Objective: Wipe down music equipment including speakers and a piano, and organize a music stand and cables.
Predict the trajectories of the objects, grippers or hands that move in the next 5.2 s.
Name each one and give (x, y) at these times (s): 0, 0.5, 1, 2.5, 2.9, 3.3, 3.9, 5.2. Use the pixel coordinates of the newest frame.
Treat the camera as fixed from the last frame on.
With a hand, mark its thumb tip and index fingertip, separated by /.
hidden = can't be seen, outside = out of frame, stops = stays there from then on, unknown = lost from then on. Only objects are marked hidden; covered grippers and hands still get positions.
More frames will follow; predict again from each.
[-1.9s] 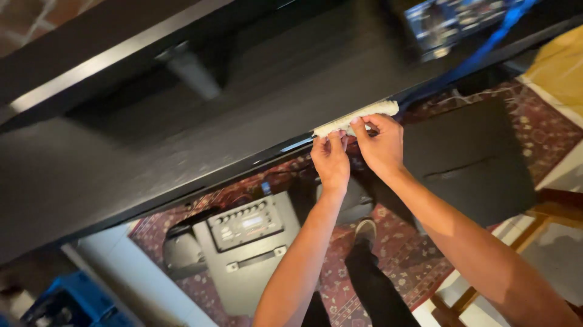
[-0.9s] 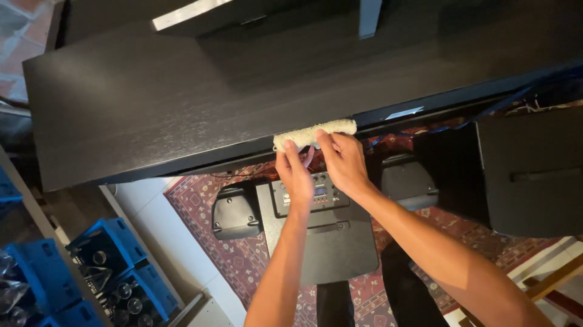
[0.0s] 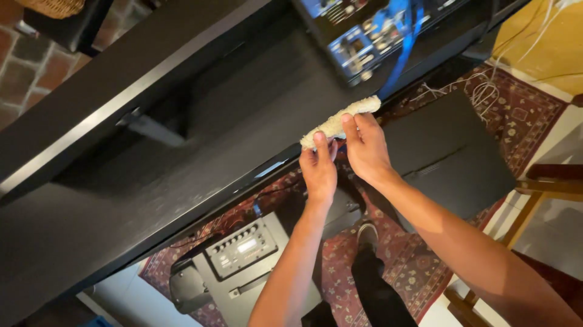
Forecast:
cream cleaning cloth: (340, 121) (378, 87) (366, 107) (212, 188) (268, 238) (440, 287) (582, 191) outside
left hand: (317, 136)/(325, 131) (352, 104)/(362, 101) (342, 122)/(354, 115) (186, 213)/(202, 196) (214, 262)/(245, 232) (364, 311)/(385, 272) (472, 221)/(484, 186) outside
right hand: (345, 116)/(342, 123) (384, 82)/(379, 90) (374, 103)/(371, 106) (246, 169)/(242, 175) (328, 225)/(315, 218) (573, 293)/(512, 274) outside outside

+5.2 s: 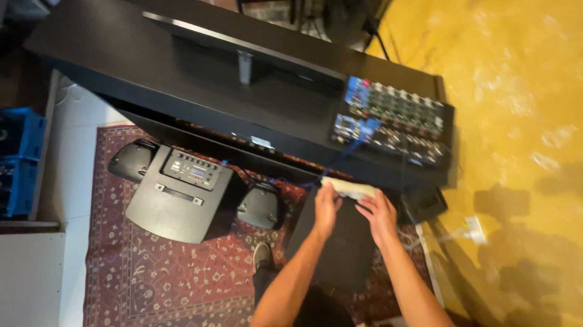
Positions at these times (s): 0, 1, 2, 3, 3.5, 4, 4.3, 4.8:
cream cleaning cloth: (349, 188) (334, 162) (310, 147) (349, 191) (351, 190) (318, 166) (298, 158) (330, 191)
left hand: (329, 186)/(337, 187) (325, 158)/(324, 157) (303, 143)/(303, 144) (345, 187)/(346, 190) (341, 186)/(343, 188) (307, 161)/(310, 162) (288, 154)/(290, 155) (322, 187)/(323, 188)
right hand: (379, 193)/(370, 193) (341, 169)/(346, 163) (318, 150)/(322, 148) (358, 194)/(361, 195) (359, 194)/(358, 193) (324, 170)/(323, 169) (300, 161)/(303, 162) (333, 192)/(335, 193)

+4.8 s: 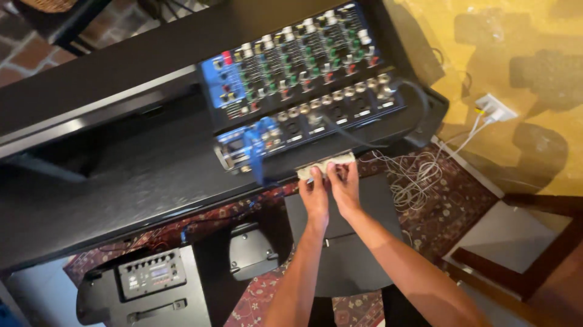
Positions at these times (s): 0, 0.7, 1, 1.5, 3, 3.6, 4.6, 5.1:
cream cleaning cloth: (326, 165) (368, 170) (347, 180) (336, 137) (357, 138) (334, 127) (307, 159) (288, 176)
blue audio cable: (257, 163) (257, 163) (257, 163) (257, 163) (331, 146) (326, 140) (342, 136) (354, 142)
left hand: (313, 170)/(317, 168) (356, 178)/(355, 173) (336, 194)/(335, 183) (333, 156)/(320, 145) (335, 166)/(320, 158) (336, 162)/(328, 160) (311, 180)/(303, 156) (298, 189)/(281, 169)
right hand: (329, 165)/(334, 162) (379, 172)/(380, 170) (363, 184)/(369, 172) (344, 156)/(341, 135) (351, 154)/(355, 135) (334, 141)/(341, 130) (349, 155)/(345, 144) (371, 110)/(369, 110)

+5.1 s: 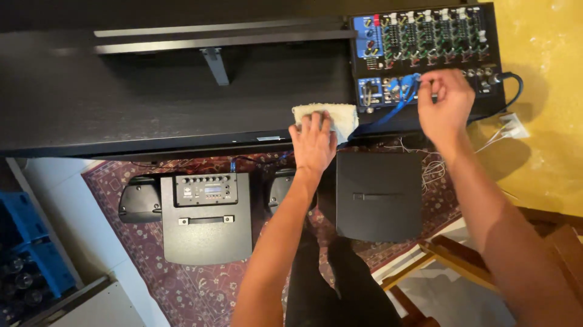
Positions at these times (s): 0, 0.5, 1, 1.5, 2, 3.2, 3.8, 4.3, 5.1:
cream cleaning cloth: (328, 119) (331, 116) (340, 115) (331, 121) (305, 132) (310, 51) (307, 61) (263, 72) (198, 80)
blue audio cable: (395, 111) (387, 113) (380, 113) (372, 108) (386, 87) stops
left hand: (332, 134)/(324, 111) (324, 126)/(328, 111) (335, 132)/(337, 119) (327, 139)/(327, 123) (295, 148)/(297, 135) (308, 80)/(309, 51) (305, 85)/(307, 59) (259, 100)/(262, 74) (199, 102)/(197, 78)
right hand: (428, 81)/(427, 79) (392, 83)/(397, 79) (389, 79)/(392, 74) (372, 94)/(381, 73) (309, 131)/(315, 126) (311, 76)/(318, 52) (308, 82)/(315, 57) (260, 94)/(269, 70) (200, 100)/(205, 75)

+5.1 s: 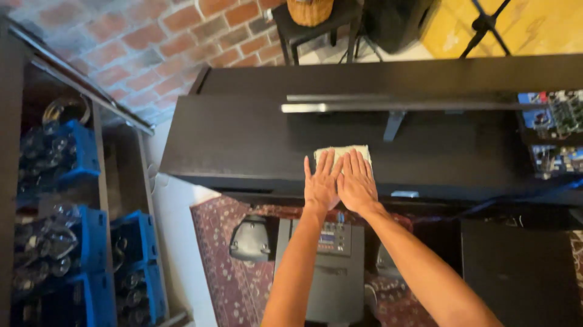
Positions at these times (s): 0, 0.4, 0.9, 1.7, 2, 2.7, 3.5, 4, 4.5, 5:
cream cleaning cloth: (343, 156) (353, 131) (355, 122) (329, 137) (309, 141) (258, 140) (231, 121) (234, 96) (233, 97) (199, 88)
left hand: (341, 176)/(342, 155) (351, 148)/(353, 126) (353, 130)/(355, 113) (320, 152)/(325, 131) (296, 158)/(300, 135) (235, 151)/(241, 129) (205, 132)/(212, 106) (200, 101)/(212, 75) (196, 85)/(213, 67) (177, 26)/(193, 23)
right hand: (341, 174)/(348, 152) (351, 143)/(359, 124) (353, 130)/(360, 111) (319, 150)/(330, 130) (296, 155)/(307, 134) (238, 152)/(251, 131) (208, 127)/(222, 108) (207, 95)/(222, 79) (199, 79)/(217, 68) (184, 33)/(201, 30)

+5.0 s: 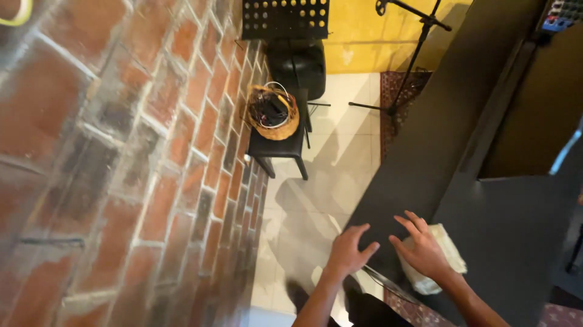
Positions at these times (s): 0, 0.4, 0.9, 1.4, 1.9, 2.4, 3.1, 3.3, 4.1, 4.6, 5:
cream cleaning cloth: (437, 257) (453, 261) (453, 261) hidden hidden hidden hidden hidden hidden hidden hidden
wicker basket of cables: (273, 114) (273, 114) (273, 114) (273, 114) (286, 123) (292, 123) (300, 112) (304, 109) (306, 123) (292, 155) (291, 162)
left hand: (377, 244)/(367, 225) (309, 197)/(300, 181) (276, 152)/(272, 146) (273, 108)/(271, 102) (275, 106)/(277, 99) (283, 111)/(283, 111) (290, 92)/(288, 92) (292, 88)/(291, 89) (291, 103)/(289, 103) (277, 132)/(277, 131) (270, 148)/(270, 149)
right hand: (392, 240)/(397, 217) (326, 200)/(335, 180) (291, 156)/(297, 142) (291, 116)/(293, 108) (287, 114)/(290, 114) (288, 111)/(294, 117) (299, 97)/(304, 100) (302, 94)/(308, 98) (303, 109)/(311, 113) (292, 138)/(302, 140) (286, 149)/(292, 147)

